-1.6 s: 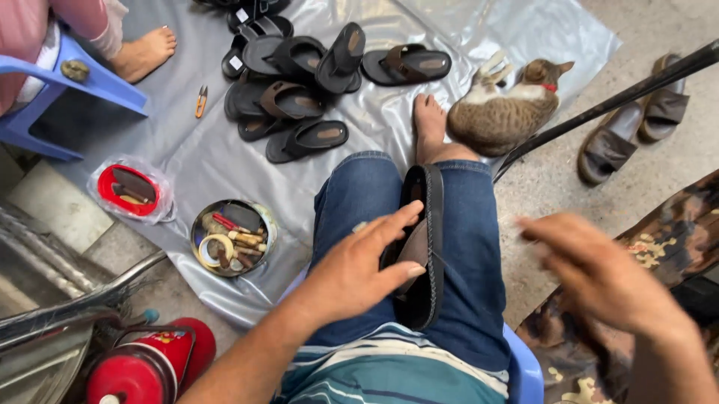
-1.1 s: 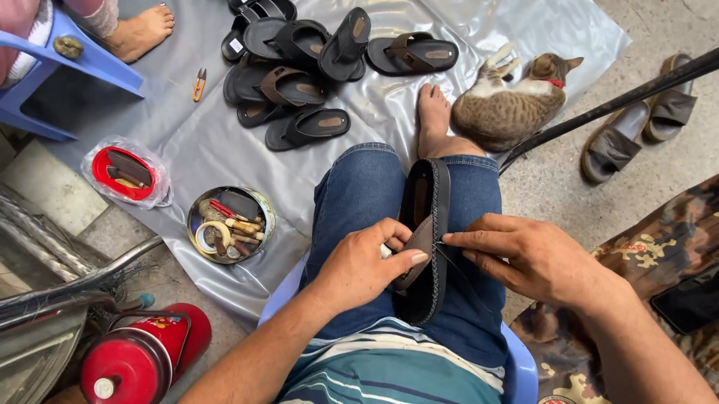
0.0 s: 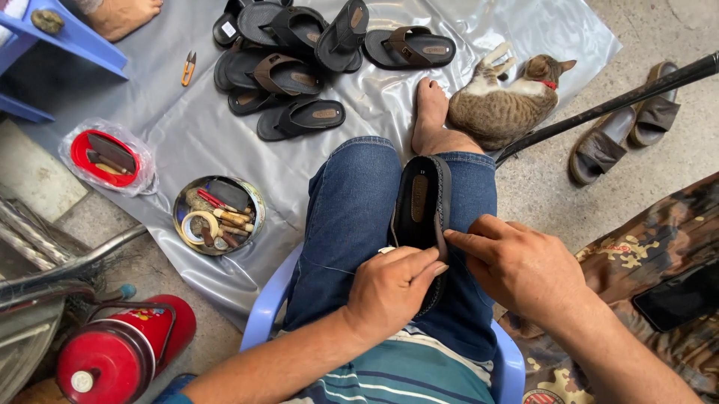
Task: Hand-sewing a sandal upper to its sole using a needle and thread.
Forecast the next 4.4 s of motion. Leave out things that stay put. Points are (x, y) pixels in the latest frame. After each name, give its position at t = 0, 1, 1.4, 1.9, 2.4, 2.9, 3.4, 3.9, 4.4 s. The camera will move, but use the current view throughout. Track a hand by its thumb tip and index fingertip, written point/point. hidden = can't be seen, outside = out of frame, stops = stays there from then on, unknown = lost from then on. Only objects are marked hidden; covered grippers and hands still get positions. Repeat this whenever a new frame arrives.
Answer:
black flip-flop with brown strap: (422, 230) (423, 227) (419, 222) (445, 233) (438, 230) (442, 242) (429, 239) (424, 239) (419, 241)
thin sewing thread: (339, 270) (339, 270) (339, 270) (355, 277) (342, 280) (343, 287) (368, 270) (393, 253) hidden
left hand: (442, 266)/(441, 252) (435, 266)/(437, 250) (433, 262)/(437, 247) (472, 275)/(474, 259) (464, 281)/(464, 259) (459, 299)/(469, 273) (410, 268)/(420, 259) (409, 229)/(421, 227) (409, 238)/(410, 220)
right hand: (470, 259)/(450, 234) (463, 245)/(443, 234) (454, 244)/(443, 235) (485, 255)/(484, 248) (480, 251)/(474, 245) (485, 255)/(482, 249) (472, 259)/(466, 246) (468, 254)/(462, 243) (461, 258)/(455, 246)

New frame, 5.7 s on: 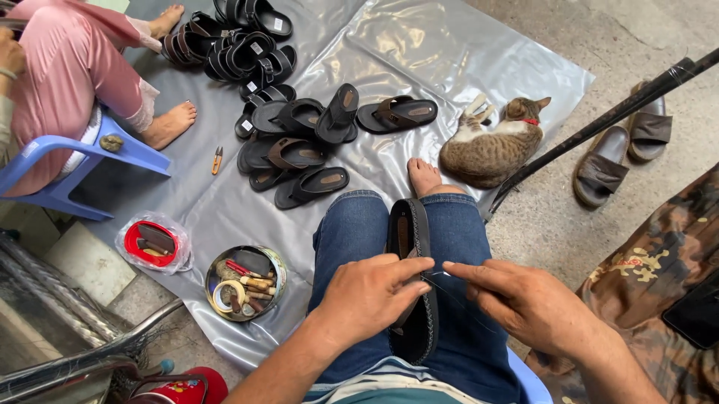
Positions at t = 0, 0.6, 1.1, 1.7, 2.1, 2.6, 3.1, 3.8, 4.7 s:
wooden-handled sewing awl: (477, 282) (461, 290) (586, 271) (460, 281) (470, 283) (466, 281) (486, 266) (461, 271) hidden
thin sewing thread: (433, 276) (426, 281) (427, 283) (421, 278) (392, 267) (429, 275) (434, 272) (439, 285) hidden
left hand: (426, 287)/(432, 260) (412, 292)/(416, 287) (401, 289)/(411, 275) (365, 280)/(372, 295) (354, 220)/(365, 237) (398, 270)/(413, 264) (335, 279)/(348, 265) (407, 285)/(406, 276) (426, 292)/(422, 284)
right hand: (475, 296)/(445, 263) (434, 287)/(438, 286) (600, 214)/(593, 221) (435, 277)/(439, 280) (445, 279)/(447, 283) (439, 277)/(437, 277) (454, 268)/(452, 255) (456, 282)/(429, 267) (443, 283)/(440, 283)

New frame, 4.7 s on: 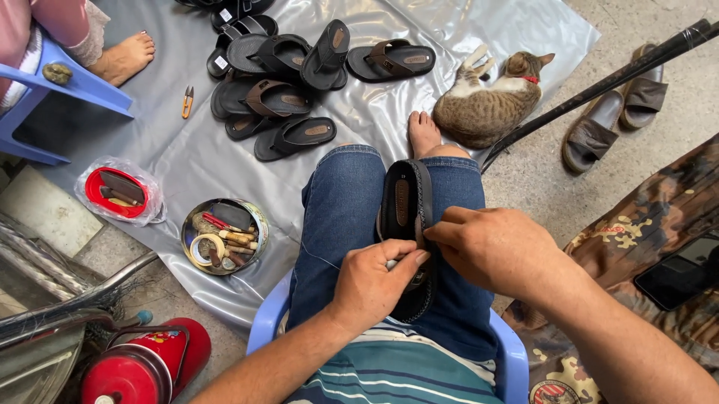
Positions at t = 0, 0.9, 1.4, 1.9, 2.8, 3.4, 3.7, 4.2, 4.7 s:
wooden-handled sewing awl: hidden hidden hidden (503, 229) (467, 249) (482, 235) (474, 229) (481, 238) (482, 248)
thin sewing thread: hidden hidden hidden (451, 230) (433, 238) (437, 241) (384, 215) (430, 233) (431, 235)
left hand: (424, 255)/(420, 247) (395, 235)/(399, 220) (390, 241)/(425, 219) (412, 243)/(429, 220) (417, 251)/(426, 251) (377, 236)/(383, 236) (287, 168)/(307, 188) (395, 235)/(410, 213) (377, 222)/(394, 208)
right hand: (443, 246)/(439, 246) (438, 248)/(431, 234) (449, 255)/(431, 238) (508, 246)/(470, 213) (446, 252)/(449, 249) (450, 235)/(447, 226) (439, 222)/(437, 218) (446, 232)/(443, 228) (450, 249)/(444, 243)

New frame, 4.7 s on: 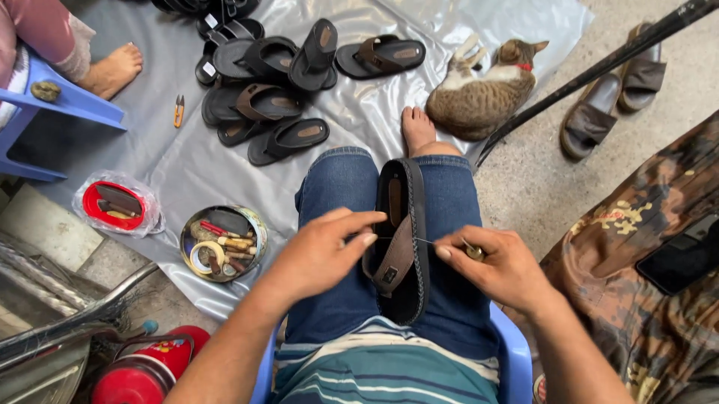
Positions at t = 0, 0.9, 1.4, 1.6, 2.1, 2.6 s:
black flip-flop with brown strap: (400, 241) (397, 241) (395, 241) (395, 241) (403, 208) (335, 211)
wooden-handled sewing awl: (473, 251) (452, 240) (451, 239) (450, 238) (531, 205) (418, 271)
thin sewing thread: (421, 240) (429, 255) stops
left hand: (365, 231)/(382, 216) (393, 251)/(394, 244) (390, 250)/(391, 248) (389, 249)/(392, 247) (389, 260)/(413, 238) (287, 248)/(300, 237)
right hand: (440, 254)/(435, 248) (451, 249)/(418, 235) (454, 247)/(418, 233) (451, 248)/(416, 233) (541, 158)/(499, 157) (395, 257)/(389, 247)

